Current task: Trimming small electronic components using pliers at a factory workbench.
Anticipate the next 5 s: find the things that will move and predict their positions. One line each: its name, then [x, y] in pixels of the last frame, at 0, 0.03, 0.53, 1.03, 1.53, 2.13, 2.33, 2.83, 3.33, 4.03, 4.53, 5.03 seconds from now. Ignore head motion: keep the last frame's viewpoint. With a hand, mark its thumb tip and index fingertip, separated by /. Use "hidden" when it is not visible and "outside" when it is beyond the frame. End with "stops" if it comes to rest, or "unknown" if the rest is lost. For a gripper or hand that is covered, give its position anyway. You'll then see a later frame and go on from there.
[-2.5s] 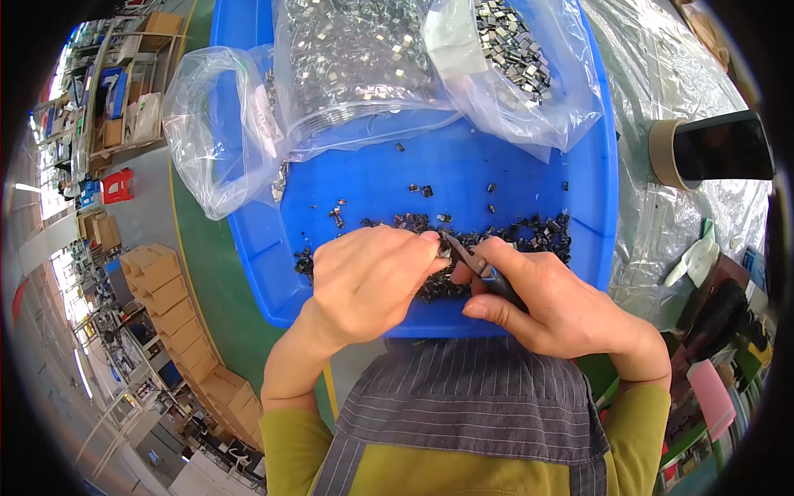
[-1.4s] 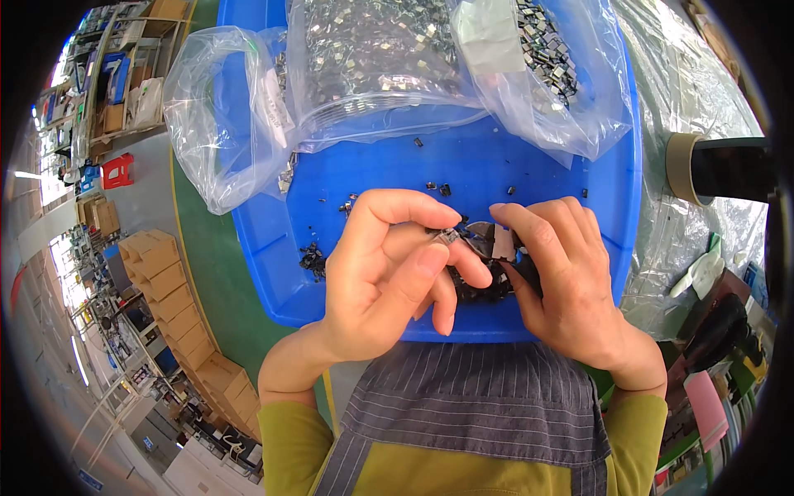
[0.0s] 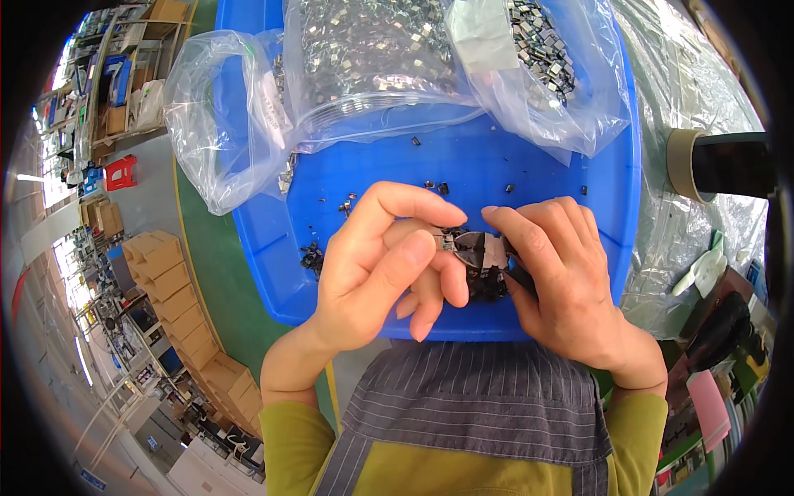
flush cutter pliers with dark handles: [495, 252] [495, 252] [494, 250] [494, 251] [494, 252] [499, 245] [498, 245] [492, 254] [492, 253] [500, 243] [533, 230] [526, 230]
small silver and black component: [444, 241] [444, 241] [441, 243] [437, 240] [430, 237] [432, 230] [432, 236] [433, 246] [433, 245] [423, 234] [436, 233] [450, 232]
left hand: [415, 233]/[444, 214] [416, 234]/[447, 213] [417, 228]/[438, 220] [411, 223]/[438, 214] [401, 205]/[432, 216] [408, 233]/[422, 204] [413, 229]/[427, 205] [417, 243]/[437, 227] [421, 247]/[437, 222] [409, 234]/[410, 209] [412, 221]/[438, 203] [428, 234]/[448, 208]

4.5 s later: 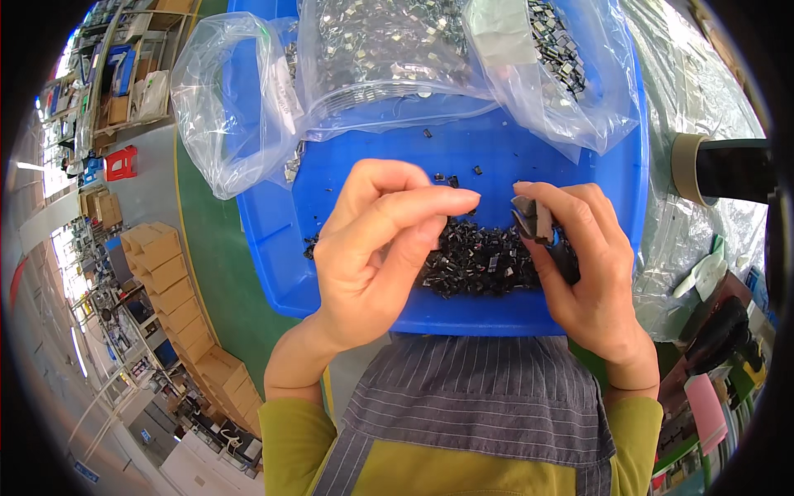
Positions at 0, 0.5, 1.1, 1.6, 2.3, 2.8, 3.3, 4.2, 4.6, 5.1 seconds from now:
flush cutter pliers with dark handles: [543, 224] [536, 225] [518, 235] [508, 236] [504, 240] [498, 247] stops
left hand: [426, 210]/[452, 193] [442, 224]/[462, 199] [445, 227]/[460, 194] [451, 240]/[463, 200] [445, 240]/[463, 206] [444, 240]/[465, 214] [442, 242]/[465, 210] [448, 242]/[468, 208] [448, 241]/[465, 210] [441, 232]/[463, 214]
right hand: [541, 246]/[529, 191] [543, 240]/[526, 192] [535, 254]/[515, 192] [531, 254]/[511, 194] [541, 255]/[511, 193] [524, 257]/[508, 221] [522, 272]/[502, 225] [523, 259]/[508, 209] [518, 259]/[511, 221] [509, 269]/[501, 223]

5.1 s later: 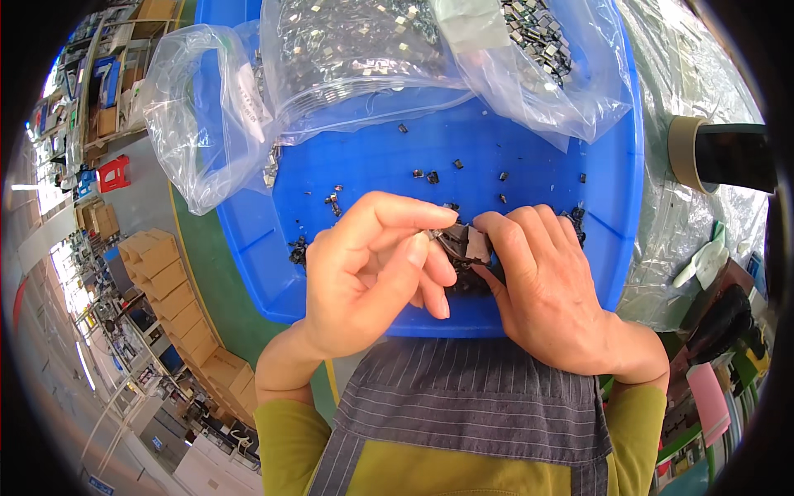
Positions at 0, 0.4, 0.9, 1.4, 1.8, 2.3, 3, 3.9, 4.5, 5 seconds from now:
left hand: [415, 236]/[439, 214] [418, 244]/[440, 211] [421, 248]/[443, 213] [412, 235]/[438, 218] [419, 248]/[446, 213] [426, 249]/[446, 213] [421, 252]/[445, 216] [422, 249]/[447, 215] [427, 257]/[441, 218] [422, 258]/[435, 211]
right hand: [497, 266]/[485, 220] [513, 262]/[490, 206] [503, 261]/[489, 216] [497, 265]/[485, 220] [504, 262]/[489, 214] [508, 258]/[491, 209] [489, 277]/[481, 236] [511, 264]/[490, 208] [507, 269]/[488, 217] [499, 267]/[483, 219]

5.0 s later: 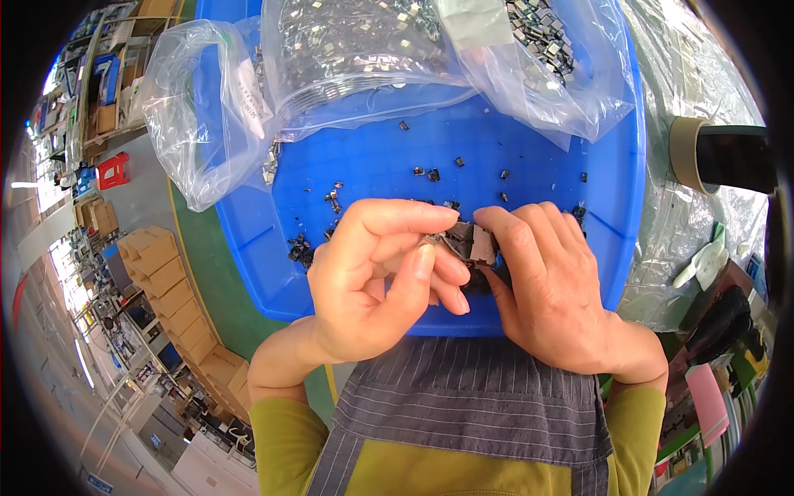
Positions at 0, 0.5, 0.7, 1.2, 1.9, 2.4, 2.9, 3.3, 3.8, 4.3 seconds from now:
right hand: [500, 265]/[485, 216] [509, 265]/[490, 219] [504, 270]/[489, 229] [502, 265]/[492, 225] [494, 274]/[485, 235] [503, 264]/[490, 220] [487, 279]/[478, 231] [505, 259]/[489, 208] unknown

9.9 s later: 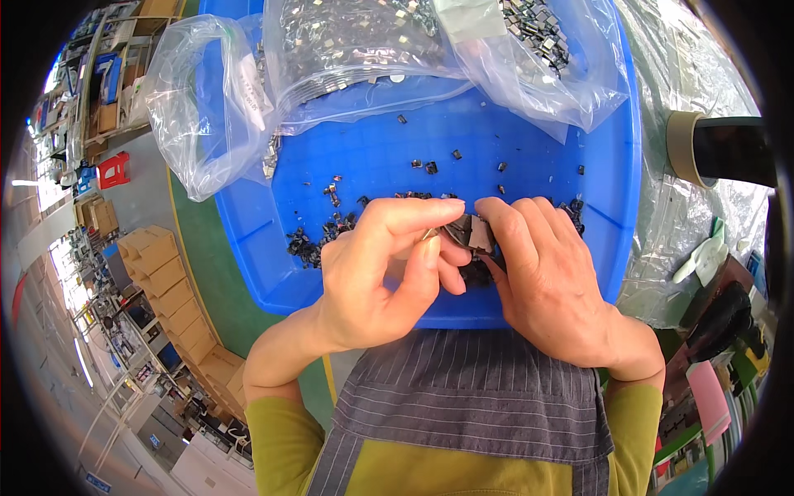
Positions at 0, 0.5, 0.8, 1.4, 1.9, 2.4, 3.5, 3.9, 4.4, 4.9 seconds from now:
flush cutter pliers with dark handles: [480, 236] [483, 255] [489, 242] [492, 232] [488, 232] [486, 235] [536, 219] [590, 221] [571, 239] [532, 231]
small silver and black component: [432, 232] [440, 229] [439, 217] [441, 217] [437, 224] [436, 231] [427, 203] hidden hidden hidden
left hand: [434, 241]/[446, 198] [426, 238]/[450, 199] [421, 232]/[447, 191] [424, 224]/[445, 189] [430, 233]/[446, 188] [430, 240]/[448, 197] [422, 218]/[433, 191] [405, 208]/[421, 193] [383, 72]/[371, 63] [430, 172]/[433, 155]
right hand: [504, 255]/[486, 204] [482, 288]/[478, 243] [482, 277]/[474, 226] [496, 256]/[484, 196] [505, 248]/[487, 193] [507, 246]/[492, 200] [515, 239]/[509, 186] [549, 235]/[550, 168] [536, 250]/[530, 198] [530, 247]/[517, 200]

